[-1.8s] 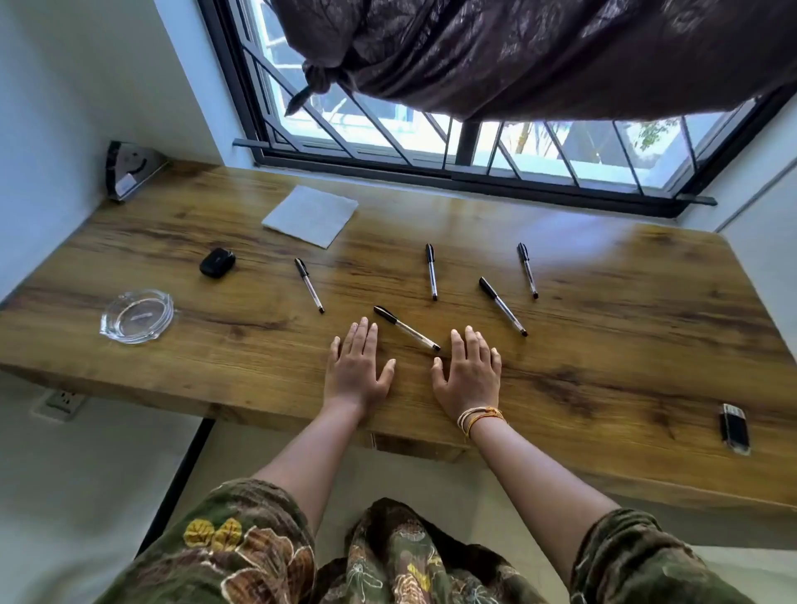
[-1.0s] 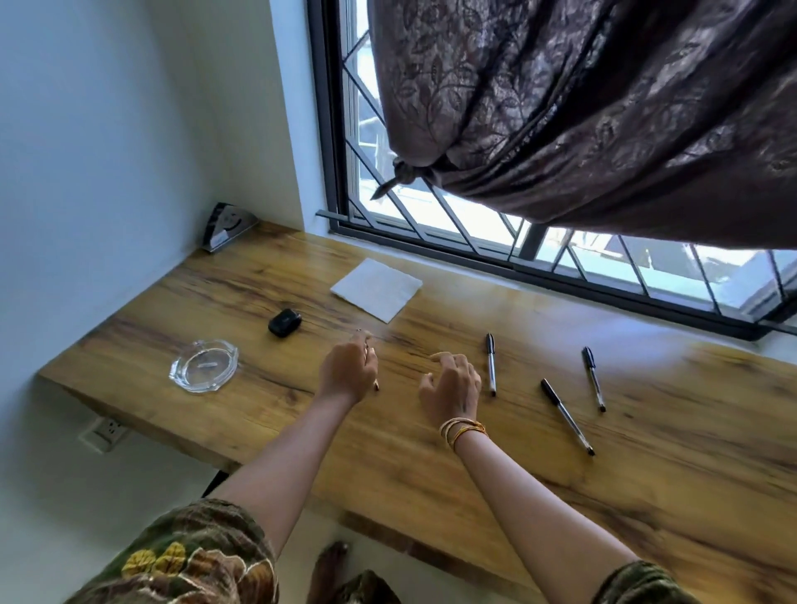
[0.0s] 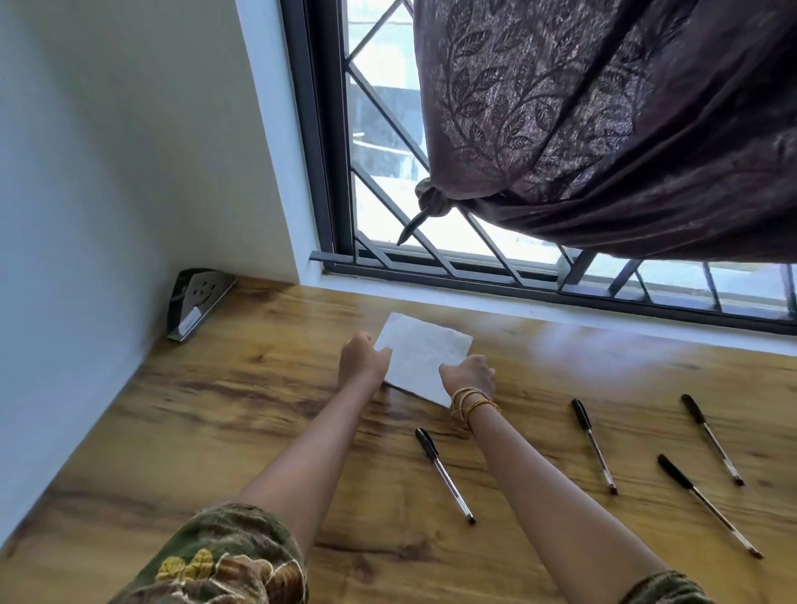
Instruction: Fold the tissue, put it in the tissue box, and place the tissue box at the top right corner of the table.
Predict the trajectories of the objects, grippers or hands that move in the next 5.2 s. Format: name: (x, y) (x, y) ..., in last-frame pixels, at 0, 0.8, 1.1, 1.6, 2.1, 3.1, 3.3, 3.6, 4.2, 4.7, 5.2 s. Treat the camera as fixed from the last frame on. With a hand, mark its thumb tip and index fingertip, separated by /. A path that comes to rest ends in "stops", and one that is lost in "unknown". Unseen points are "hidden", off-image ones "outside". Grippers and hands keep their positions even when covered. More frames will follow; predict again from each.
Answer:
white paper tissue: (421, 356) (428, 338) (428, 339) (445, 375) (459, 385) (320, 335) (282, 322) (279, 317) (315, 327) (357, 338) (395, 312)
metal tissue holder with smiley cutout: (197, 301) (197, 301) (197, 301) (197, 301) (197, 301) (197, 301) (197, 301) (194, 293) (202, 295) (294, 314) (366, 341)
left hand: (387, 349)/(369, 342) (404, 325)/(415, 338) (399, 334)/(405, 332) (425, 338)/(401, 322) (441, 392)/(436, 365) (289, 337)/(285, 343) (217, 317)/(219, 325) (190, 320)/(185, 314) (181, 324)/(186, 329) (260, 336)/(260, 332) (326, 357)/(328, 351)
right hand: (445, 369)/(467, 369) (415, 368)/(424, 357) (443, 346)/(444, 358) (474, 355)/(499, 331) (482, 395)/(489, 378) (315, 345)/(322, 336) (283, 331)/(288, 323) (283, 324)/(289, 317) (315, 333)/(323, 327) (363, 343)/(368, 339) (420, 312)/(412, 310)

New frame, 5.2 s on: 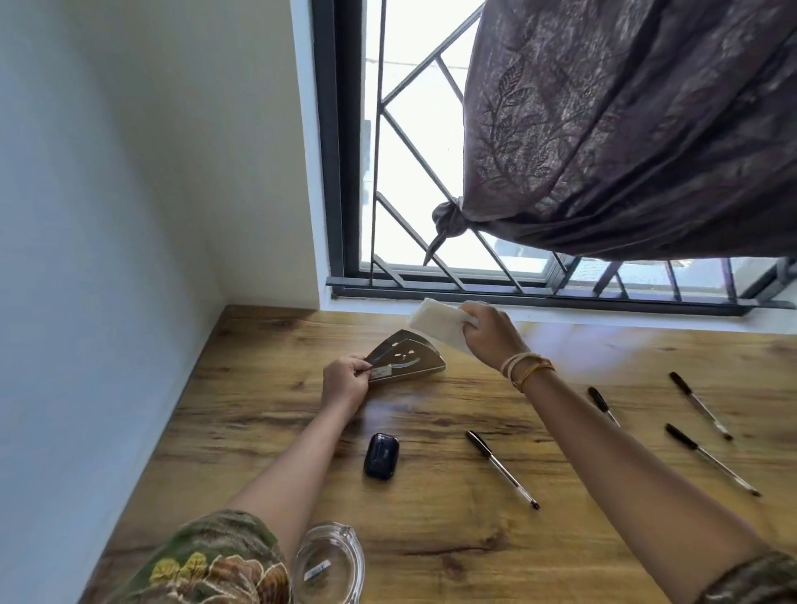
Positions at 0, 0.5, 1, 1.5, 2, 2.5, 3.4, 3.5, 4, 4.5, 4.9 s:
white paper tissue: (442, 325) (400, 328) (401, 334) (387, 327) (387, 337) (387, 352) (414, 345) (428, 343) (648, 383) outside outside
metal tissue holder with smiley cutout: (405, 356) (403, 362) (404, 365) (401, 365) (401, 365) (400, 364) (419, 364) (432, 363) (641, 407) outside outside
left hand: (370, 376)/(371, 370) (372, 377)/(369, 372) (372, 379)/(370, 374) (399, 346)/(379, 331) (390, 352)/(379, 347) (372, 371)/(364, 348) (391, 376)/(384, 361) (408, 374)/(402, 360) (585, 413)/(588, 399) (777, 443)/(781, 430) outside/(785, 392)
right hand: (468, 323)/(457, 321) (427, 318)/(410, 315) (428, 319)/(408, 316) (415, 311)/(393, 309) (415, 325)/(394, 321) (416, 336)/(411, 338) (446, 387)/(445, 358) (461, 389)/(460, 360) (664, 439)/(666, 419) outside outside

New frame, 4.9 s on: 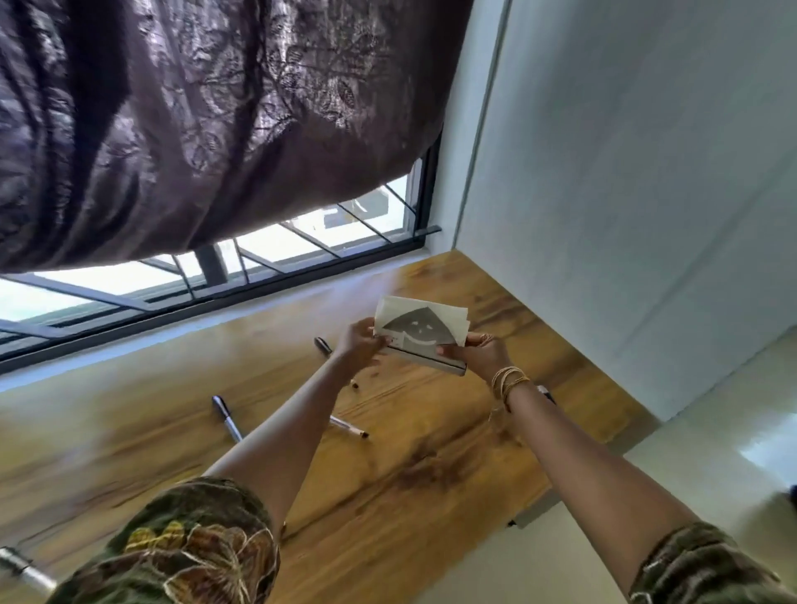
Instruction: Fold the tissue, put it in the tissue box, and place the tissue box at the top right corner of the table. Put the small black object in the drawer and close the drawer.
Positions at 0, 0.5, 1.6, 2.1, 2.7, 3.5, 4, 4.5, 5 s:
white paper tissue: (423, 313) (464, 267) (475, 256) stops
metal tissue holder with smiley cutout: (421, 335) (458, 286) (470, 271) stops
left hand: (390, 339)/(383, 323) (428, 348)/(412, 322) (431, 338)/(413, 314) (404, 367)/(401, 344) (334, 504)/(323, 472) outside outside outside outside/(254, 603)
right hand: (436, 350)/(443, 342) (466, 295)/(478, 296) (474, 292)/(495, 287) (444, 365)/(445, 344) (375, 496)/(367, 467) outside/(159, 572) outside outside (415, 560)/(401, 539)

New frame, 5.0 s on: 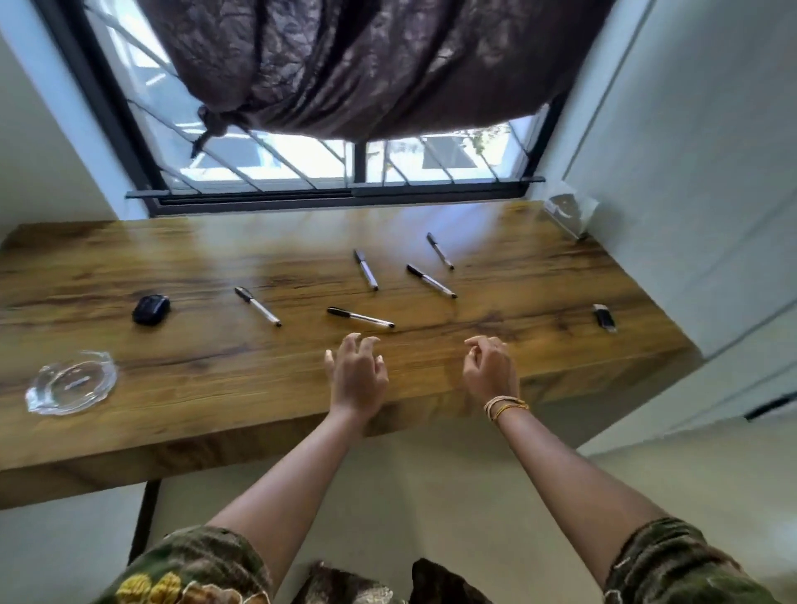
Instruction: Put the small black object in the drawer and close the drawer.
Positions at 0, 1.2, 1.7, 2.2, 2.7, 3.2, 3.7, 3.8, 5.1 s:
small black rectangular object with clear ends: (604, 318) (567, 322) (570, 364) (571, 396) (520, 328) stops
wooden desk drawer: (523, 396) (523, 396) (523, 396) (523, 396) (523, 396) (523, 396) (508, 405) (510, 404) (544, 459)
left hand: (384, 359)/(382, 341) (505, 345)/(499, 321) (504, 356)/(495, 330) (499, 359)/(492, 335) (498, 357)/(493, 334) (499, 357)/(494, 334) (496, 360)/(493, 336) (495, 358)/(492, 334) (570, 571)/(560, 540)
right hand: (481, 358)/(474, 347) (564, 327)/(561, 322) (568, 365)/(565, 359) (559, 381)/(557, 387) (516, 334)/(528, 323) (561, 361)/(565, 361) (546, 393)/(510, 387) (546, 392)/(510, 388) (583, 530)/(583, 542)

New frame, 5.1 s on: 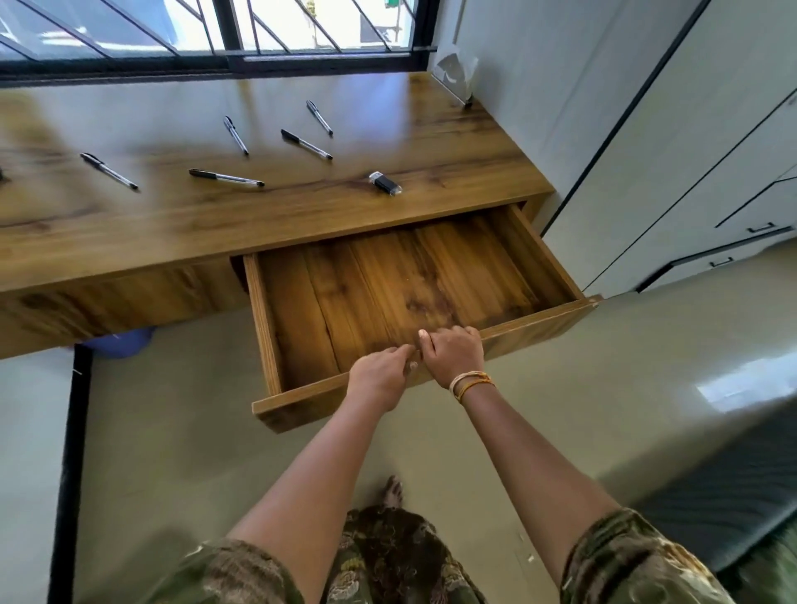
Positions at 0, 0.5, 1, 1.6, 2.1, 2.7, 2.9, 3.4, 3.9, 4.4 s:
small black rectangular object with clear ends: (385, 183) (385, 183) (385, 183) (382, 182) (433, 197) (479, 246) stops
wooden desk drawer: (417, 299) (419, 313) (415, 321) (415, 321) (415, 321) (415, 321) (415, 321) (415, 321) (415, 321) (436, 335)
left hand: (411, 357)/(409, 342) (416, 393)/(420, 374) (397, 252)/(385, 234) (376, 211)/(357, 190) (401, 241)/(393, 191) (434, 260)/(437, 200) (434, 260)/(437, 201) (425, 269)/(431, 219) (423, 345)/(413, 336) (436, 394)/(416, 375)
right hand: (426, 329)/(434, 345) (434, 366)/(443, 375) (412, 248)/(420, 241) (379, 183)/(396, 177) (432, 202)/(444, 203) (479, 247)/(487, 248) (473, 250)/(488, 248) (460, 292)/(490, 284) (452, 350)/(455, 352) (461, 421)/(454, 372)

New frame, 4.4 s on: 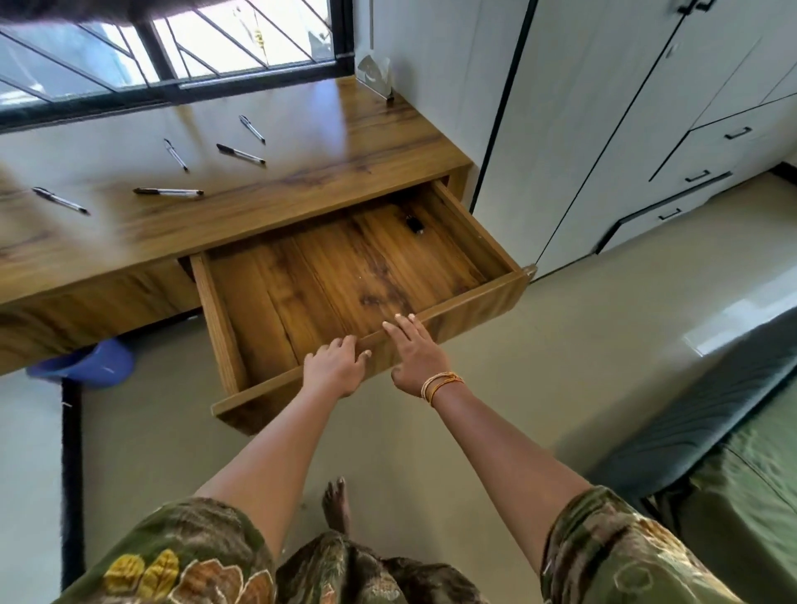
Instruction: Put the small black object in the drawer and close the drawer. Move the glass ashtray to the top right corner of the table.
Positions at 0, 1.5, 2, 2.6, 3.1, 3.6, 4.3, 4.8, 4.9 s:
wooden desk drawer: (364, 296) (319, 219) (289, 162) (283, 125) (245, 32) (245, 32) (245, 32) hidden hidden
left hand: (368, 346)/(354, 335) (312, 309)/(324, 260) (271, 230)/(282, 199) (272, 231)/(285, 204) (266, 208)/(254, 183) (217, 207)/(196, 190) (52, 225)/(45, 214) outside outside
right hand: (396, 368)/(386, 327) (347, 252)/(361, 254) (333, 216)/(338, 218) (326, 193)/(342, 214) (307, 180)/(313, 190) (260, 180)/(264, 188) (96, 193)/(95, 201) outside outside

